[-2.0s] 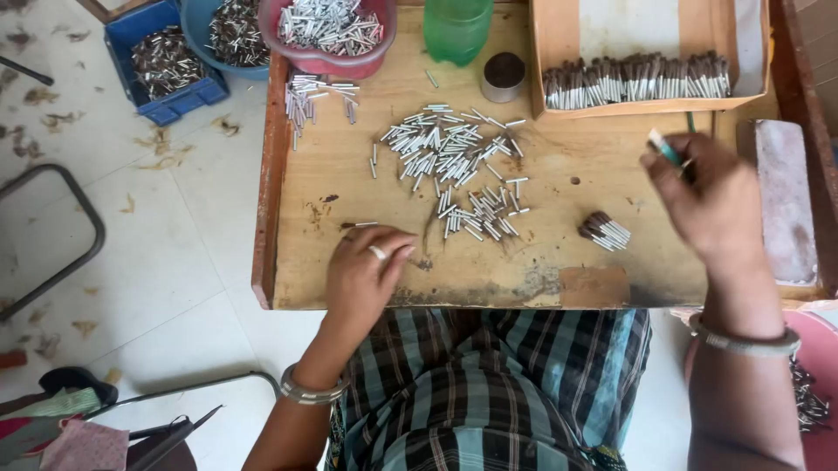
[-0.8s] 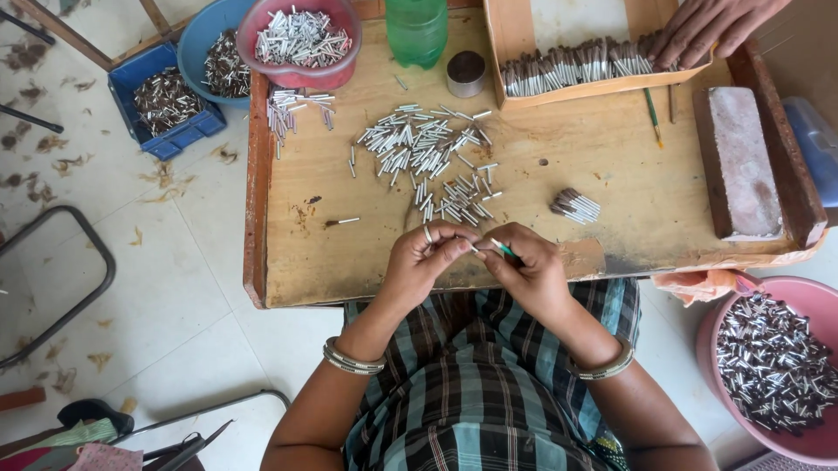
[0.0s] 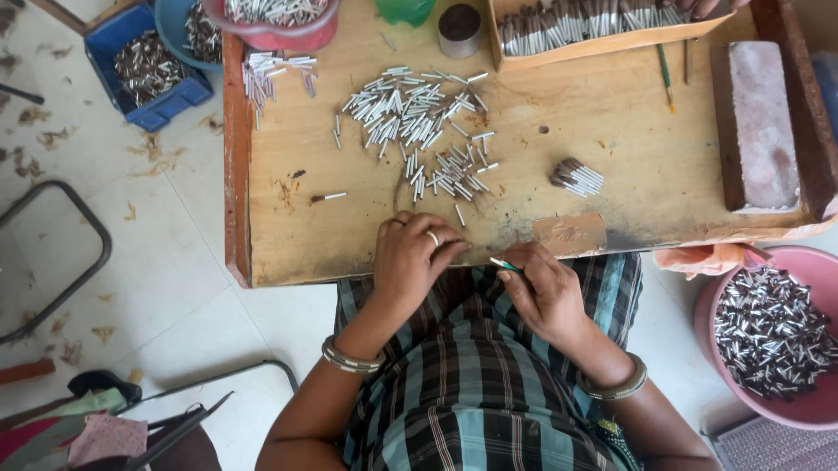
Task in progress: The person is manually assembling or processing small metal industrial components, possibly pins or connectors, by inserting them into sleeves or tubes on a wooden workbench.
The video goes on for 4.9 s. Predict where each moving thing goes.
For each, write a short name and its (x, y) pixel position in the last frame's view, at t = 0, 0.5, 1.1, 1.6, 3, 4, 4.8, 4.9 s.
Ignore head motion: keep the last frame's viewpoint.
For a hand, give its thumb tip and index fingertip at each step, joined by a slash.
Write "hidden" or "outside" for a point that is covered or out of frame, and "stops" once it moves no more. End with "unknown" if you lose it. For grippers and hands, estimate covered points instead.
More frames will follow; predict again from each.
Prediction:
green-handled tool with white tip: (505, 266) (501, 276) (536, 300) (546, 306) (510, 277) (552, 295) (538, 260) (568, 217)
small metal ferrule with bristles: (476, 266) (474, 262) (499, 285) (509, 298) hidden hidden hidden hidden
small metal ferrule with bristles: (460, 215) (460, 215) (460, 215) (460, 215) (474, 256) (513, 286) (516, 252) hidden
left hand: (464, 256)/(455, 249) (477, 266)/(477, 260) (510, 301)/(508, 293) (503, 299)/(505, 287) (481, 262)/(476, 255) (498, 286)/(501, 280) (468, 234)/(460, 212) (434, 200)/(418, 178)
right hand: (503, 277)/(507, 265) (505, 285)/(507, 275) (508, 313)/(512, 301) (516, 307)/(521, 305) (509, 282)/(512, 268) (518, 296)/(523, 295) (522, 264)/(525, 255) (559, 224)/(565, 216)

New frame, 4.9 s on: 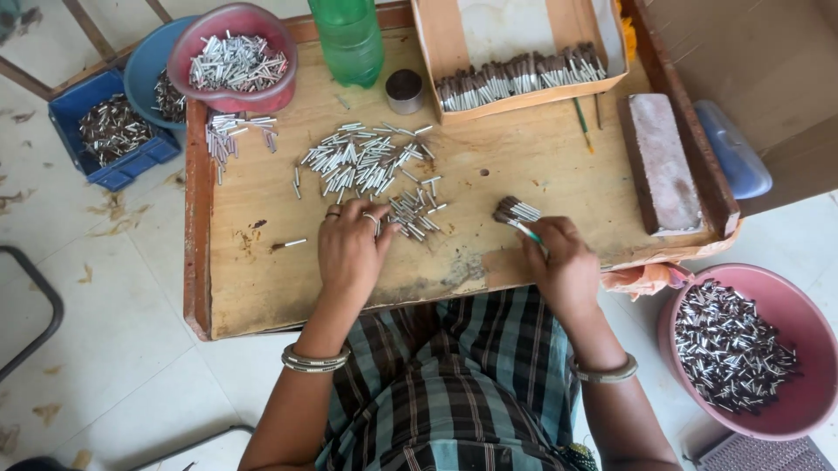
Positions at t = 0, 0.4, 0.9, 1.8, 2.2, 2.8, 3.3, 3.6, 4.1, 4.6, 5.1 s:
green-handled tool with white tip: (529, 233) (491, 259) (483, 284) (510, 294) (513, 303) (518, 304) (520, 306) (522, 306) (520, 305) (514, 310) (534, 208)
small metal ferrule with bristles: hidden (440, 244) (444, 267) (466, 282) (481, 293) (481, 298) (478, 298) (484, 299) (483, 297) (484, 301) hidden
left hand: (404, 225)/(387, 205) (443, 252)/(440, 247) (451, 274)/(445, 265) (475, 292)/(467, 286) (481, 299)/(476, 291) (465, 291)/(473, 292) (471, 294)/(477, 273) (487, 304)/(487, 279) (485, 302)/(483, 268) (473, 302)/(478, 297) (411, 228)/(403, 222)
right hand: (522, 240)/(527, 232) (485, 261)/(484, 253) (478, 292)/(484, 279) (483, 315)/(487, 292) (488, 319)/(488, 301) (493, 308)/(495, 313) (493, 309)/(495, 313) (491, 310)/(495, 311) (489, 311)/(495, 309) (488, 313)/(496, 310) (522, 215)/(534, 198)

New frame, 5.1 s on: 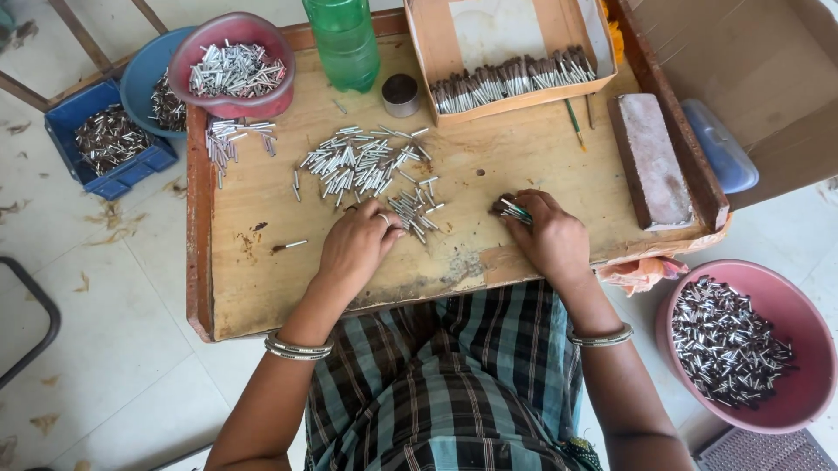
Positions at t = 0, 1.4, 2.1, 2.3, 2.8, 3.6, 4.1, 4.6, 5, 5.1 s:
green-handled tool with white tip: (519, 213) (463, 285) (502, 318) (494, 307) (495, 285) (471, 277) (461, 284) (490, 293) (500, 305) (506, 300)
small metal ferrule with bristles: hidden (441, 268) (465, 287) (467, 292) (467, 274) (503, 236) stops
small metal ferrule with bristles: hidden hidden hidden hidden hidden hidden (436, 271) (448, 283) (466, 300) (468, 297)
left hand: (401, 237)/(392, 232) (438, 276)/(439, 270) (465, 299)/(471, 292) (464, 299)/(469, 290) (442, 281)/(442, 266) (432, 269)/(426, 263) (435, 275)/(437, 268) (452, 289)/(446, 282) (463, 301)/(467, 292) (470, 303)/(472, 294)
right hand: (508, 221)/(518, 204) (466, 294)/(469, 284) (477, 323)/(484, 312) (468, 330)/(473, 303) (475, 291)/(480, 286) (462, 291)/(470, 275) (468, 294)/(471, 283) (477, 306)/(478, 295) (473, 320)/(475, 308) (480, 315)/(481, 305)

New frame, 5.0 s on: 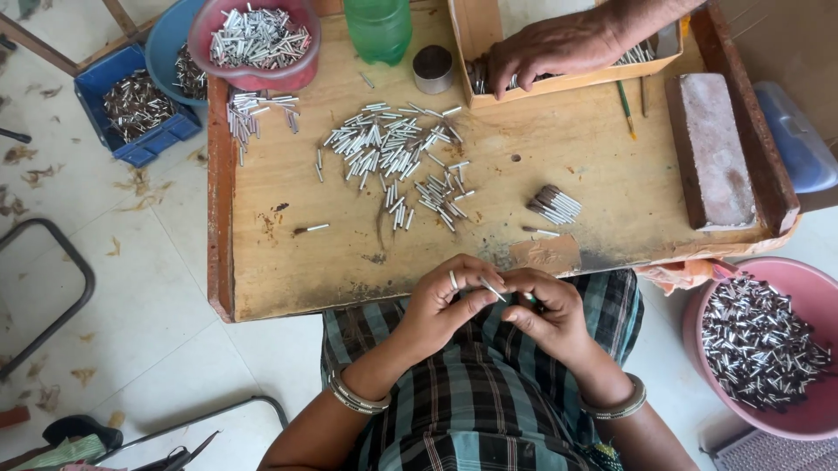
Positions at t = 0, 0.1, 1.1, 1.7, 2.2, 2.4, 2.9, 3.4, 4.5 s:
green-handled tool with white tip: (530, 298) (537, 293) (514, 244) (500, 270) (499, 278) (534, 286) (534, 296) (559, 216) (498, 270)
small metal ferrule with bristles: hidden hidden (459, 227) (457, 248) (474, 265) (496, 283) (495, 292) hidden hidden
left hand: (490, 293)/(495, 284) (498, 295)/(501, 286) (466, 230)/(459, 222) (465, 258)/(463, 251) (480, 274)/(481, 265) (493, 287)/(498, 278) (490, 297)/(495, 288) (424, 217)/(418, 207) (474, 263)/(470, 254)
right hand: (499, 312)/(502, 299) (507, 308)/(509, 296) (507, 245)/(513, 229) (499, 280)/(504, 270) (502, 288)/(506, 276) (507, 298)/(507, 285) (508, 301)/(514, 300) (554, 229)/(560, 221) (483, 282)/(489, 265)

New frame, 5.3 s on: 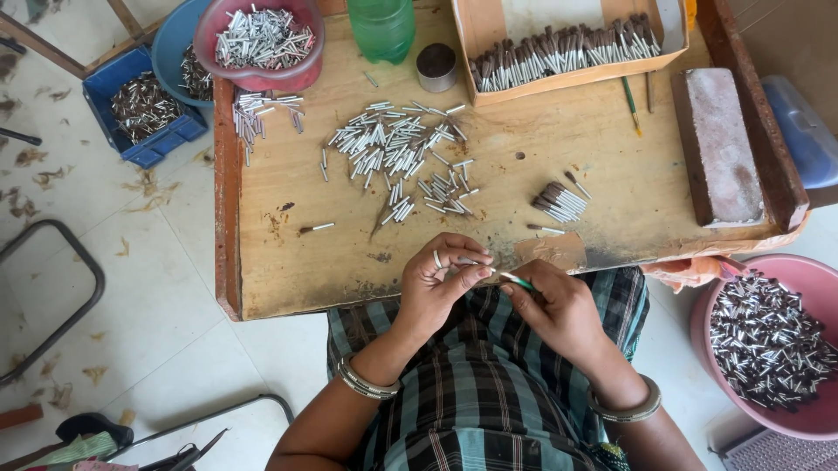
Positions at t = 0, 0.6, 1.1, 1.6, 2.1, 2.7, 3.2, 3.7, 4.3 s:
green-handled tool with white tip: (517, 280) (539, 290) (568, 210) (497, 250) (501, 251) (492, 270) (501, 278) (539, 287) (517, 306)
small metal ferrule with bristles: (478, 264) (505, 284) hidden hidden hidden hidden hidden hidden hidden
small metal ferrule with bristles: hidden hidden hidden (466, 238) (521, 254) stops
small metal ferrule with bristles: hidden hidden hidden hidden (441, 234) (461, 257) (473, 266) (498, 285) (504, 294)
left hand: (485, 270)/(484, 263) (496, 282)/(505, 275) (430, 221)/(422, 216) (470, 243)/(462, 236) (455, 243)/(447, 231) (465, 261)/(468, 254) (488, 273)/(487, 264) (486, 285)/(491, 278) (489, 288)/(494, 283)
right hand: (509, 289)/(511, 281) (511, 294)/(515, 295) (560, 216)/(576, 209) (485, 259)/(487, 234) (493, 259)/(500, 244) (496, 281)/(501, 268) (503, 287)/(507, 276) (510, 295)/(512, 297) (495, 328)/(496, 305)

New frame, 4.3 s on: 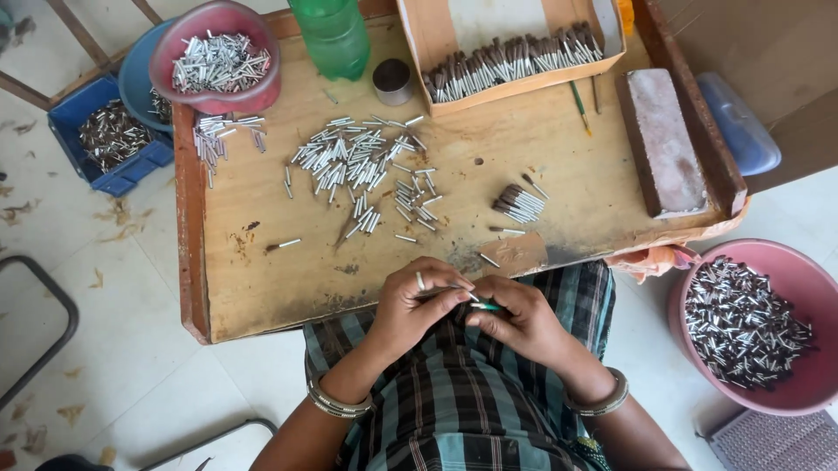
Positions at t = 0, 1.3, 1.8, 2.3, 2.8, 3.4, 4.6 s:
green-handled tool with white tip: (486, 306) (469, 275) (471, 283) (498, 297) (507, 268) (478, 280) (502, 296)
small metal ferrule with bristles: (487, 259) (428, 256) (440, 271) (469, 294) (478, 264) hidden hidden
small metal ferrule with bristles: hidden hidden hidden hidden hidden (438, 262) (473, 292)
left hand: (457, 291)/(460, 286) (433, 265)/(432, 260) (452, 282)/(446, 277) (460, 292)/(467, 285) (459, 290)/(454, 262) (443, 273)/(436, 257) (467, 296)/(474, 289)
right hand: (466, 330)/(465, 308) (470, 285)/(474, 275) (476, 293)/(480, 283) (476, 311)/(476, 306) (489, 273)/(495, 271) (454, 280)/(454, 266) (477, 308)/(478, 298)

